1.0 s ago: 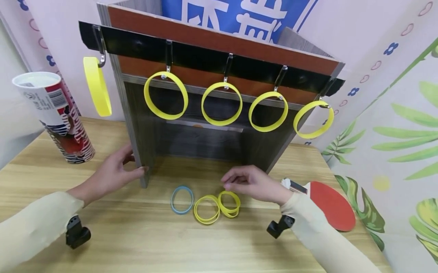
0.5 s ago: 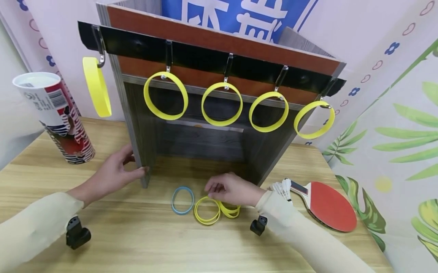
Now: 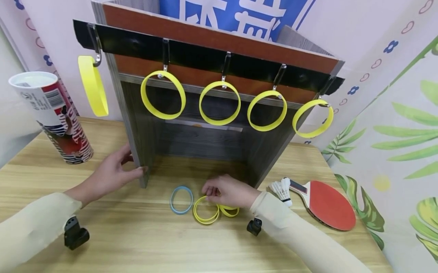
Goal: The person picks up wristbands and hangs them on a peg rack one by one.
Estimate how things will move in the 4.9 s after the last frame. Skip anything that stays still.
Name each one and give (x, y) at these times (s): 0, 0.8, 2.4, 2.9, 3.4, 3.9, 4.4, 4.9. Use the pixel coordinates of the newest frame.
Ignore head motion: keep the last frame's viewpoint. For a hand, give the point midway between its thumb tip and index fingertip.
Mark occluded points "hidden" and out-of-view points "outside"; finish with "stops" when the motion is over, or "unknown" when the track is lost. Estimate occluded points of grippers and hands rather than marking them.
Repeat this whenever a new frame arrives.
yellow silicone wristband: (206, 209) (206, 208) (110, 190) (54, 135) (74, 94) (86, 88) (86, 82) (93, 88)
right hand: (199, 198) (199, 199) (127, 179) (88, 133) (100, 102) (104, 97) (103, 91) (104, 100)

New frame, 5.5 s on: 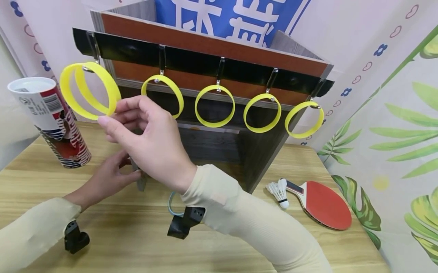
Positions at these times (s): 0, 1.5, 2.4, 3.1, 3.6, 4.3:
yellow silicone wristband: (198, 215) (198, 215) (203, 209) (202, 207) (200, 204) (199, 201)
right hand: (103, 118) (172, 175) (196, 199) (198, 196) (197, 192) (197, 190)

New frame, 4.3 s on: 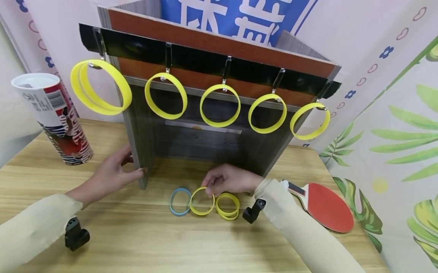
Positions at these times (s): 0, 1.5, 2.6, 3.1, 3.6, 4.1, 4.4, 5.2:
yellow silicone wristband: (203, 201) (154, 128) (160, 96) (159, 101) (160, 99) stops
right hand: (199, 190) (176, 127) (173, 105) (171, 114) (172, 117) (175, 129) (174, 147) (181, 182)

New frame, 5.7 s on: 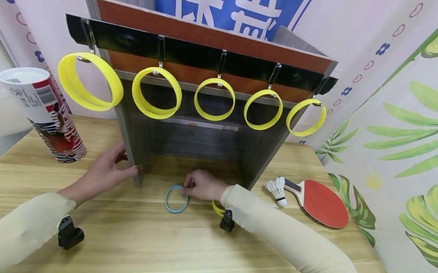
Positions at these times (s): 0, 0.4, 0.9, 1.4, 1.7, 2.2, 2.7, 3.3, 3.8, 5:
blue silicone wristband: (177, 199) (175, 198) (176, 197) (173, 197) (176, 198) (180, 185) (187, 152) (209, 106) (211, 96) (209, 101)
right hand: (177, 192) (176, 189) (176, 189) (177, 188) (180, 188) (186, 174) (197, 144) (221, 109) (223, 105) (209, 123)

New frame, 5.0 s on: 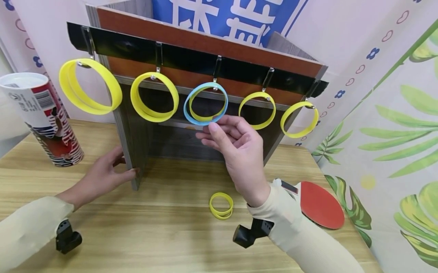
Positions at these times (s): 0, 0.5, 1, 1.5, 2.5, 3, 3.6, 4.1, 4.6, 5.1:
yellow silicone wristband: (221, 203) (221, 203) (221, 203) (221, 203) (221, 203) (219, 201) (212, 199) (213, 181) (236, 153) (259, 119)
right hand: (205, 126) (204, 142) (205, 171) (216, 190) (220, 201) (219, 196) (214, 192) (218, 175) (244, 149) (267, 121)

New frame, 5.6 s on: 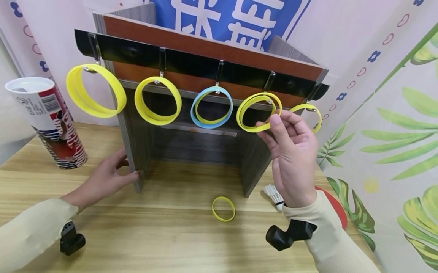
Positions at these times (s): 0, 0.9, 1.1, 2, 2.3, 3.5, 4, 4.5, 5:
yellow silicone wristband: (223, 209) (223, 209) (223, 209) (223, 209) (223, 209) (221, 210) (216, 213) (225, 199) (264, 164)
right hand: (268, 116) (256, 125) (253, 129) (222, 177) (223, 195) (222, 205) (219, 206) (229, 193) (270, 160)

